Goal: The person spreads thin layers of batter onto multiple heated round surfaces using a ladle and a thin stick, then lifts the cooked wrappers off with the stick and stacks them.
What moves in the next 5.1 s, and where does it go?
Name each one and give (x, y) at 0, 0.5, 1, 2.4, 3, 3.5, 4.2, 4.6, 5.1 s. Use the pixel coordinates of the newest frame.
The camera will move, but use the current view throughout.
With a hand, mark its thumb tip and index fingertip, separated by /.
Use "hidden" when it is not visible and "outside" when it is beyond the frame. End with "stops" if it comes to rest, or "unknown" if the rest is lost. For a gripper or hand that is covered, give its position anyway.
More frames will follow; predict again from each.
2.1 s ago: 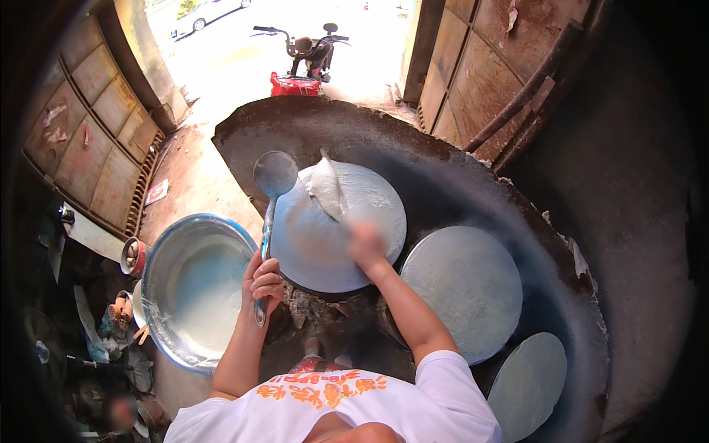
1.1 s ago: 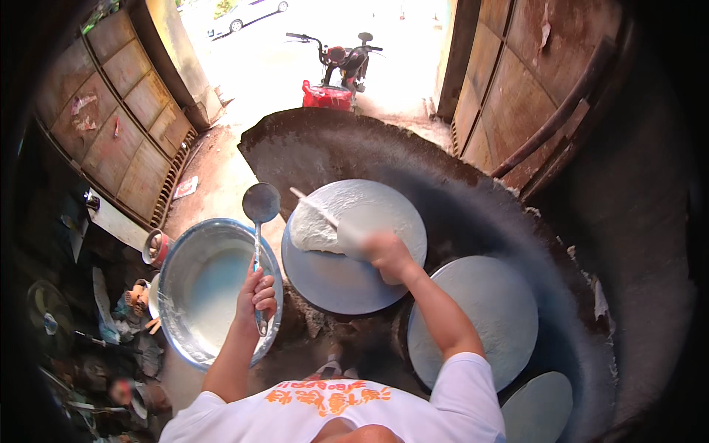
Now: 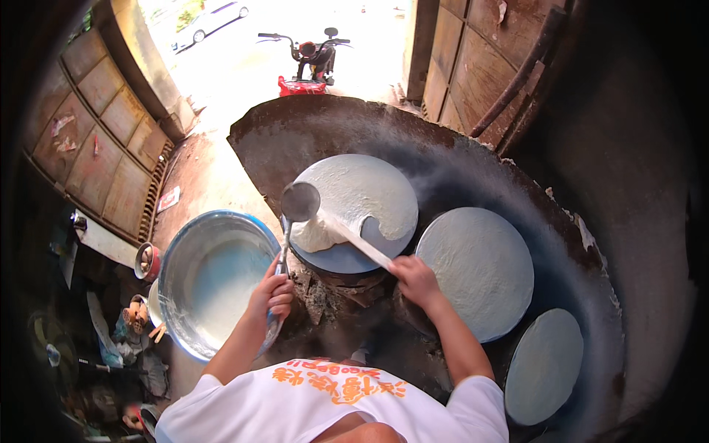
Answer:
metal ladle: (287, 235) (212, 218) (216, 229) (332, 215) (312, 258) (327, 240) outside outside outside
flat wooden stick: (360, 244) (305, 241) (316, 245) (383, 248) (333, 221) (379, 299) outside outside outside
left hand: (281, 276)/(281, 252) (203, 267)/(214, 240) (205, 282)/(214, 252) (335, 222)/(327, 228) (308, 261)/(293, 274) (317, 235)/(294, 248) outside outside outside
right hand: (405, 280)/(394, 269) (294, 258)/(301, 256) (318, 281)/(323, 272) (396, 291)/(398, 285) (355, 290)/(358, 283) (367, 335)/(367, 333) outside outside outside

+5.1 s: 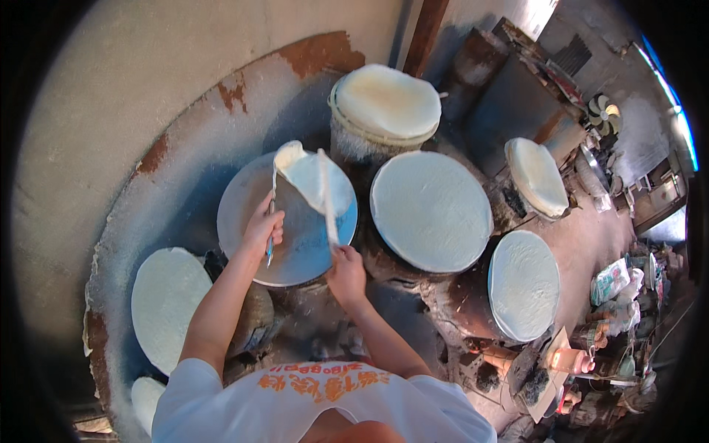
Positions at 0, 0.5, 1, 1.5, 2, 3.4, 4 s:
metal ladle: (274, 188) (245, 205) (223, 229) (229, 256) (247, 270) (261, 312) (262, 315)
flat wooden stick: (329, 205) (319, 188) (328, 187) (265, 216) (305, 167) (300, 216) (313, 245)
left hand: (285, 217)/(278, 195) (251, 238)/(242, 214) (243, 263)/(228, 239) (267, 277)/(239, 262) (283, 289)/(252, 277) (309, 354)/(280, 336) (304, 361)/(272, 337)
right hand: (342, 266)/(340, 249) (337, 244)/(330, 231) (348, 234)/(339, 217) (322, 232)/(307, 223) (346, 199)/(333, 193) (351, 202)/(338, 203) (372, 245)/(358, 241)

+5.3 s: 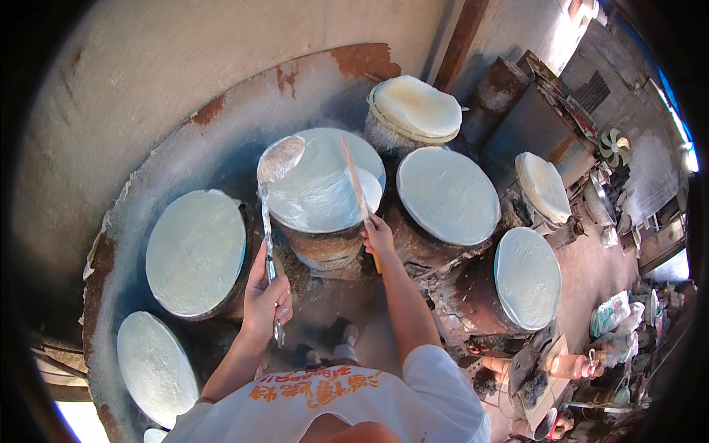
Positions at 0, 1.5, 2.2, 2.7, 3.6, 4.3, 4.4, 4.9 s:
metal ladle: (266, 216) (335, 219) (225, 322) outside hidden hidden hidden hidden
flat wooden stick: (360, 197) (332, 213) (338, 246) (271, 400) (486, 168) (470, 139) (474, 133) (460, 114)
thin round wrapper: (448, 196) (448, 196) (448, 196) (448, 196) (448, 196) (440, 199) (432, 204) (431, 197)
left hand: (284, 281)/(266, 242) (337, 224)/(333, 222) (247, 372)/(264, 395) outside (218, 411)/(219, 408) (390, 157)/(389, 152) (400, 157)/(400, 148) (410, 148)/(406, 143)
right hand: (366, 229)/(365, 220) (350, 255)/(346, 249) (377, 275)/(372, 264) (337, 401)/(324, 391) (483, 215)/(490, 216) (488, 186)/(490, 185) (493, 188)/(495, 186) (494, 190)/(499, 182)

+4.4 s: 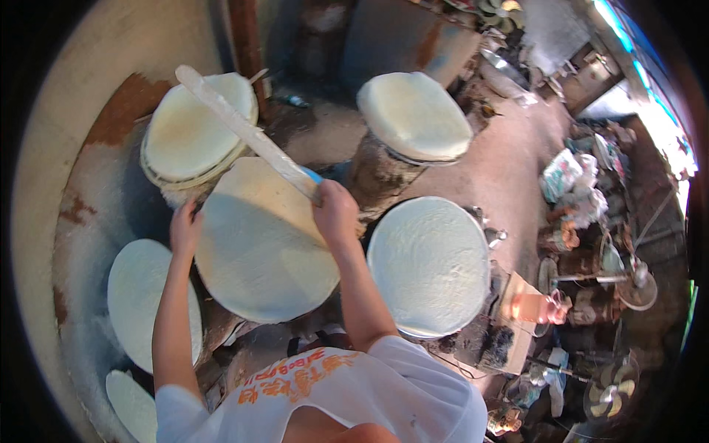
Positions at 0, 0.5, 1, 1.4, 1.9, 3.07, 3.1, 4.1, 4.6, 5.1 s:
flat wooden stick: (253, 136) (197, 147) (427, 154) (534, 69) (489, 115) (491, 228) (490, 230) (538, 265) (526, 263) (528, 260)
thin round wrapper: (268, 241) (255, 246) (273, 213) (422, 88) (413, 119) (402, 102) (402, 102) (402, 102) (402, 102) hidden
thin round wrapper: (429, 266) (429, 266) (429, 266) (429, 266) (429, 266) (436, 273) (435, 273) (488, 201) (458, 95) (414, 112)
left hand: (200, 215)/(195, 200) (198, 203)/(196, 192) (183, 161)/(179, 168) (366, 74)/(370, 67) (377, 122)/(375, 122) (413, 333)/(418, 327) (413, 331)/(417, 326) (498, 170)/(492, 164) (416, 41)/(411, 45) (369, 110)/(366, 106)
right hand: (322, 200)/(324, 196) (309, 237)/(308, 224) (383, 196)/(402, 197) (499, 113)/(502, 106) (466, 142)/(465, 140) (473, 288)/(483, 295) (471, 291)/(482, 297) (509, 305)/(513, 310) (491, 304)/(495, 311) (484, 303)/(488, 313)

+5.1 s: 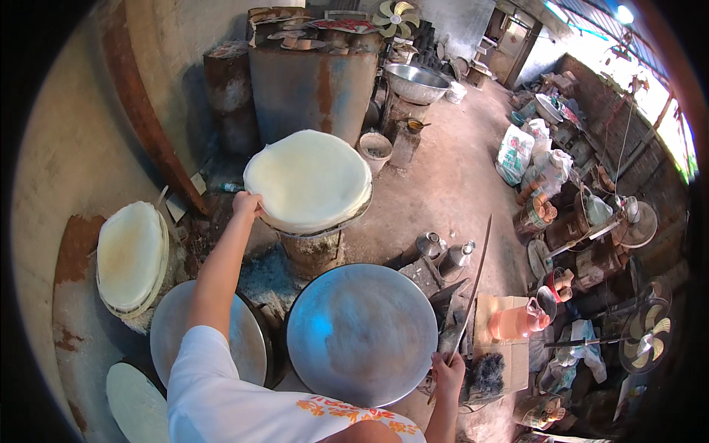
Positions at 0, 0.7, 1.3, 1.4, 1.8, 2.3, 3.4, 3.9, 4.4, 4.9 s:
flat wooden stick: (476, 290) (440, 268) (317, 396) (301, 438) outside outside outside outside hidden hidden
left hand: (261, 196)/(259, 192) (263, 258)/(255, 248) (327, 402)/(293, 362) outside outside outside outside outside unknown
right hand: (435, 355)/(443, 363) (427, 339)/(437, 341) (348, 408)/(365, 411) outside outside outside outside outside unknown

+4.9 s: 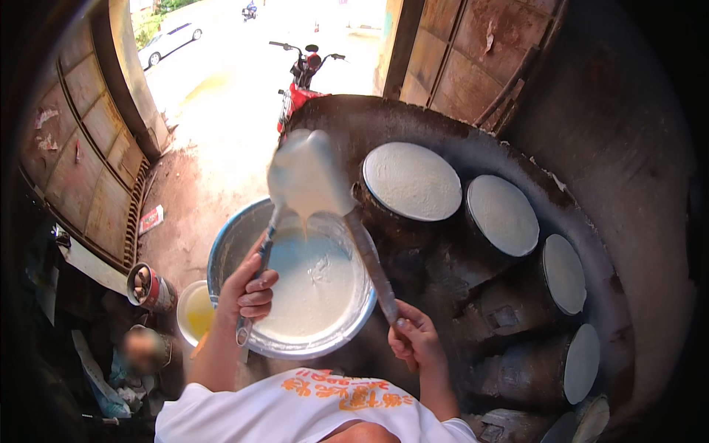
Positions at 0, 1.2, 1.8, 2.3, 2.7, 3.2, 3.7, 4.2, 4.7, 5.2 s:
metal ladle: (275, 219) outside outside outside (573, 435) (583, 423) (584, 421) (582, 415) (546, 432) (540, 437)
flat wooden stick: (369, 260) outside outside outside outside outside outside (564, 433) (561, 434) outside
left hand: (253, 253)/(255, 279) outside outside outside (573, 434)/(572, 435) (582, 419)/(582, 422) (579, 425)/(580, 422) (575, 426)/(577, 415) (540, 430)/(549, 428) (533, 433)/(540, 432)
right hand: (397, 322)/(386, 301) outside outside outside outside outside outside outside outside outside

